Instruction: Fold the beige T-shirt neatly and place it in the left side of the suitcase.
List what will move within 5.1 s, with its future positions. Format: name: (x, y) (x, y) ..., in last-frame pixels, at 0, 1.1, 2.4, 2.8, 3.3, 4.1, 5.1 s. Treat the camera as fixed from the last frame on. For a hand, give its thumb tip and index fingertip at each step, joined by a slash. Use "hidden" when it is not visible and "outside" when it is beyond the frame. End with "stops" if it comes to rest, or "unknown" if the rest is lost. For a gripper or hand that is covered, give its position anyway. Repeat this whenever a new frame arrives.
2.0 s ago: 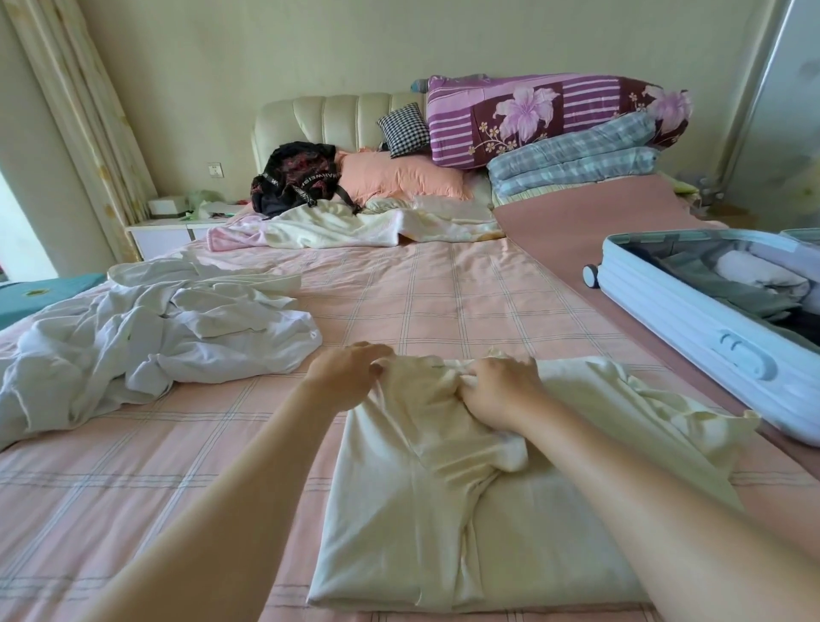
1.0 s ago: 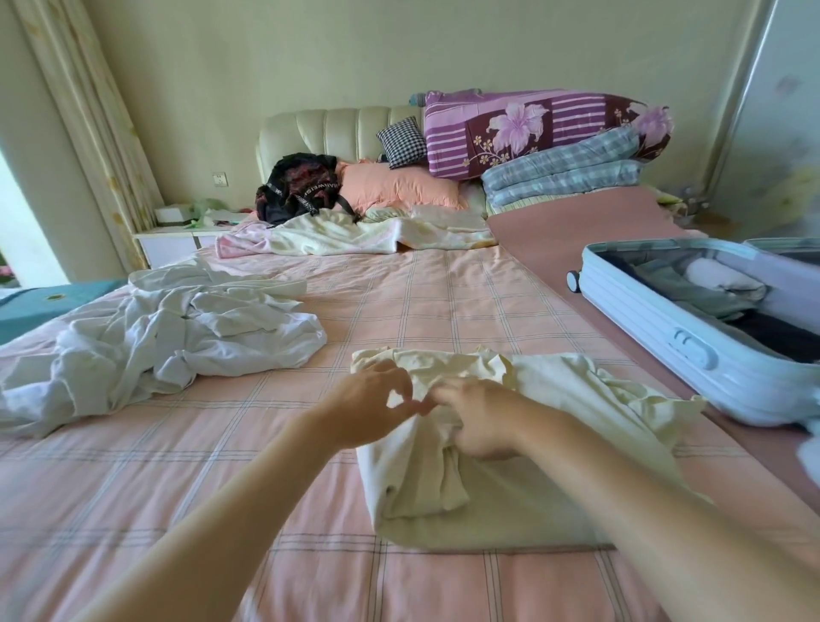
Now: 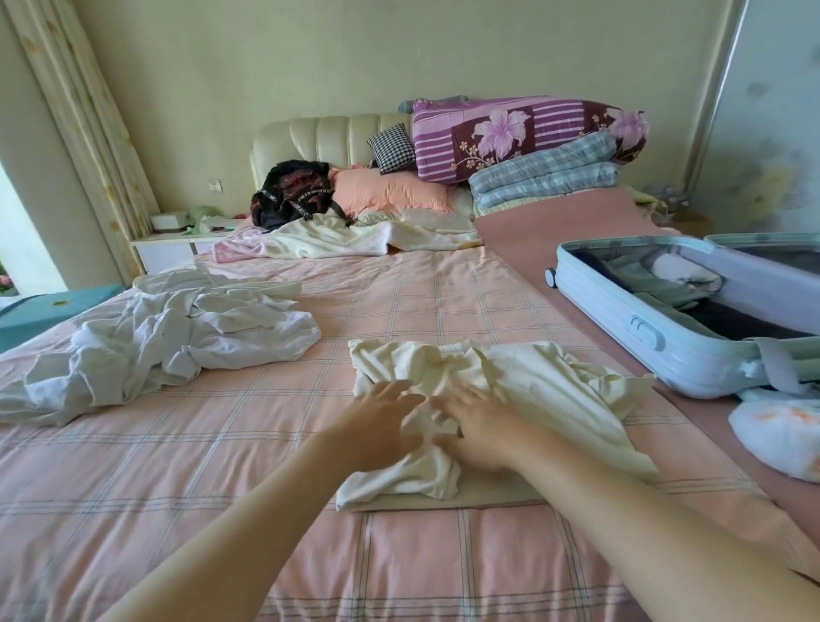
beige T-shirt: (500, 404) (455, 434) (463, 403) (470, 425) (449, 426) (434, 426) (426, 430)
left hand: (422, 438)/(424, 401) (395, 390)/(381, 376) (561, 397)/(566, 372) (433, 322)/(446, 322) (398, 366)/(423, 363) (409, 400)/(431, 401) (381, 355)/(384, 357)
right hand: (434, 437)/(430, 401) (367, 339)/(378, 342) (622, 371)/(619, 380) (480, 313)/(474, 316) (485, 404)/(480, 399) (472, 424)/(464, 411) (431, 366)/(428, 346)

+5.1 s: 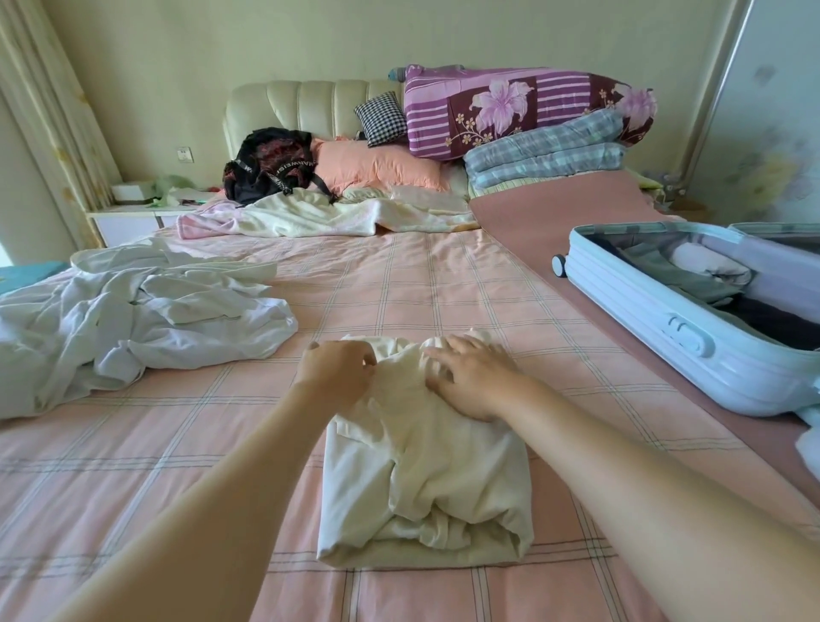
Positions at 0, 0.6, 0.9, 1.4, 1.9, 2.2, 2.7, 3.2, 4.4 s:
beige T-shirt: (423, 449) (416, 444) (402, 447) (408, 444) (406, 452) (404, 453) (409, 455) (404, 445) (404, 435)
left hand: (369, 356)/(373, 358) (304, 327)/(312, 346) (271, 341)/(265, 370) (367, 340)/(370, 320) (390, 440)/(405, 422) (354, 421)/(368, 423) (403, 516)/(417, 437) (352, 504)/(387, 492) (373, 486)/(388, 451)
right hand: (430, 371)/(427, 345) (416, 359)/(417, 325) (366, 398)/(372, 354) (445, 342)/(435, 325) (429, 399)/(403, 418) (410, 416)/(394, 419) (408, 433)/(391, 408) (453, 556)/(400, 463) (457, 486)/(408, 423)

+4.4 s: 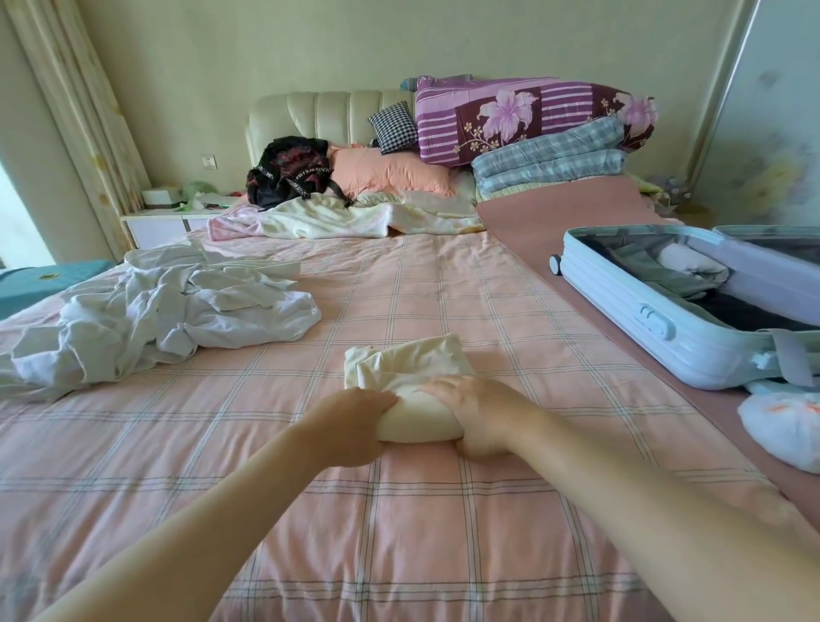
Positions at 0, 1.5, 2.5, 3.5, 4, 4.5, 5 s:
beige T-shirt: (413, 398) (424, 382) (402, 418) (659, 255) (801, 222) (770, 279) (772, 291)
left hand: (387, 435)/(399, 411) (393, 416)/(398, 354) (368, 381)/(355, 378) (612, 265)/(588, 257) (743, 260)/(723, 239) (734, 292)/(717, 279) (731, 288)/(717, 280)
right hand: (455, 439)/(415, 390) (465, 409)/(427, 362) (398, 404)/(403, 366) (619, 263)/(620, 230) (787, 227)/(790, 195) (759, 271)/(741, 266) (754, 285)/(739, 277)

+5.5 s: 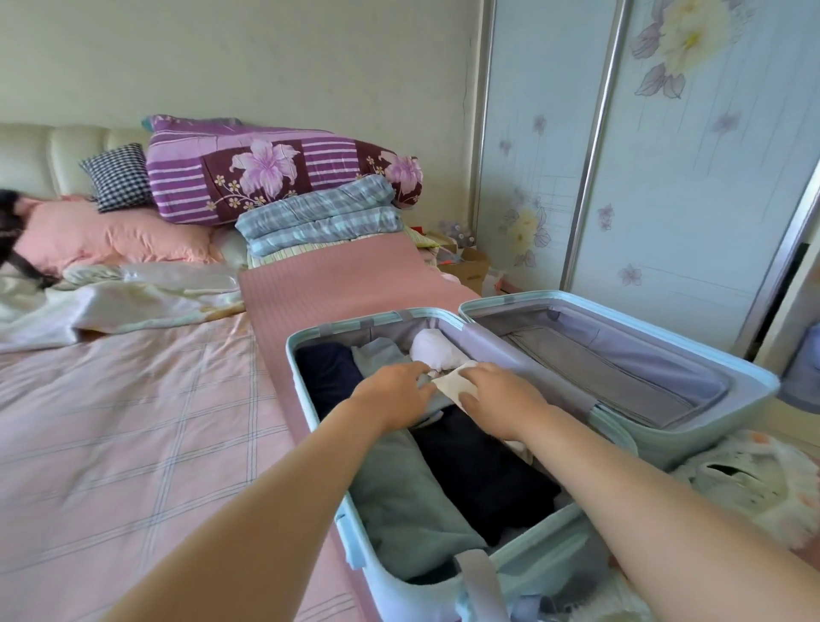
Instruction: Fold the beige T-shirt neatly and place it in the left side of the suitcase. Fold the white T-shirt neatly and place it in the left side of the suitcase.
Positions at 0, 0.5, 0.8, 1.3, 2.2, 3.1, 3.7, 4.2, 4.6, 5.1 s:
beige T-shirt: (468, 395) (462, 438) (462, 438) (462, 438) (462, 438) (462, 438) (462, 438) (462, 438) (462, 438) hidden
left hand: (432, 381)/(428, 369) (11, 471)/(44, 452) outside outside outside unknown
right hand: (462, 392)/(461, 379) (43, 463)/(64, 441) outside outside outside unknown

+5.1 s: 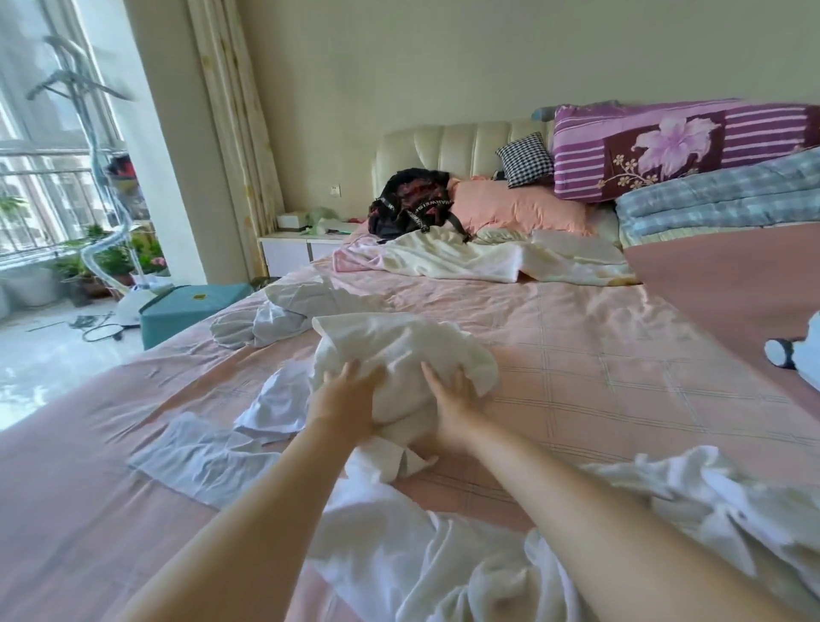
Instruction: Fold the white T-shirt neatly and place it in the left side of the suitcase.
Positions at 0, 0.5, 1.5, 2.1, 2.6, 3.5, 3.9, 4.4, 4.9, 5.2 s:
white long-sleeved T-shirt: (653, 526) (653, 526) (653, 526) (653, 526) (653, 526) (653, 526) (653, 526) (668, 599) (609, 464) (605, 469)
large white shirt: (391, 378) (302, 390) (322, 395) (322, 395) (322, 395) (289, 452) (265, 428) stops
small white garment: (292, 312) (292, 312) (314, 293) (314, 312) (334, 259) (285, 379) (305, 388) stops
left hand: (369, 417)/(383, 365) (235, 389)/(273, 378) (301, 304)/(303, 290) (284, 315)/(291, 308) (274, 225)/(303, 203) (263, 448)/(266, 412) (471, 473)/(482, 445) (604, 593)/(588, 533) (518, 350)/(505, 320) (576, 418)/(567, 415)
right hand: (405, 446)/(426, 359) (291, 457)/(278, 427) (353, 313)/(353, 299) (336, 327)/(336, 330) (349, 252)/(348, 242) (284, 450)/(281, 411) (570, 480)/(523, 448) (796, 592)/(736, 539) outside/(813, 436) (778, 449)/(778, 383)

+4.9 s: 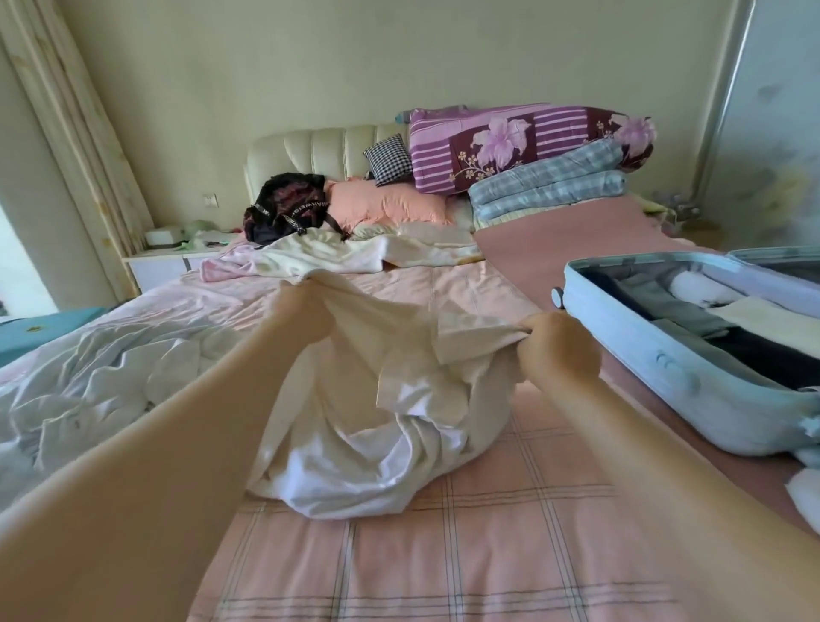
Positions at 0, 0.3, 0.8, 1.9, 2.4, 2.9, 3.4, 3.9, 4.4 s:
white long-sleeved T-shirt: (397, 398) (398, 403) (380, 429) (379, 484) (386, 465) (342, 509) (410, 474) (408, 458) (485, 479)
left hand: (313, 318)/(306, 296) (368, 366)/(364, 366) (351, 432)/(343, 447) (263, 470)/(278, 469) (257, 559)/(292, 455) (321, 523)/(327, 544) (362, 476)/(384, 437) (312, 361)/(329, 370) (388, 429)/(387, 421)
right hand: (538, 337)/(520, 345) (508, 360)/(509, 314) (469, 401)/(472, 402) (428, 517)/(390, 447) (486, 472)/(476, 442) (401, 478)/(391, 497) (426, 427)/(448, 446) (493, 397)/(481, 415) (576, 388)/(595, 391)

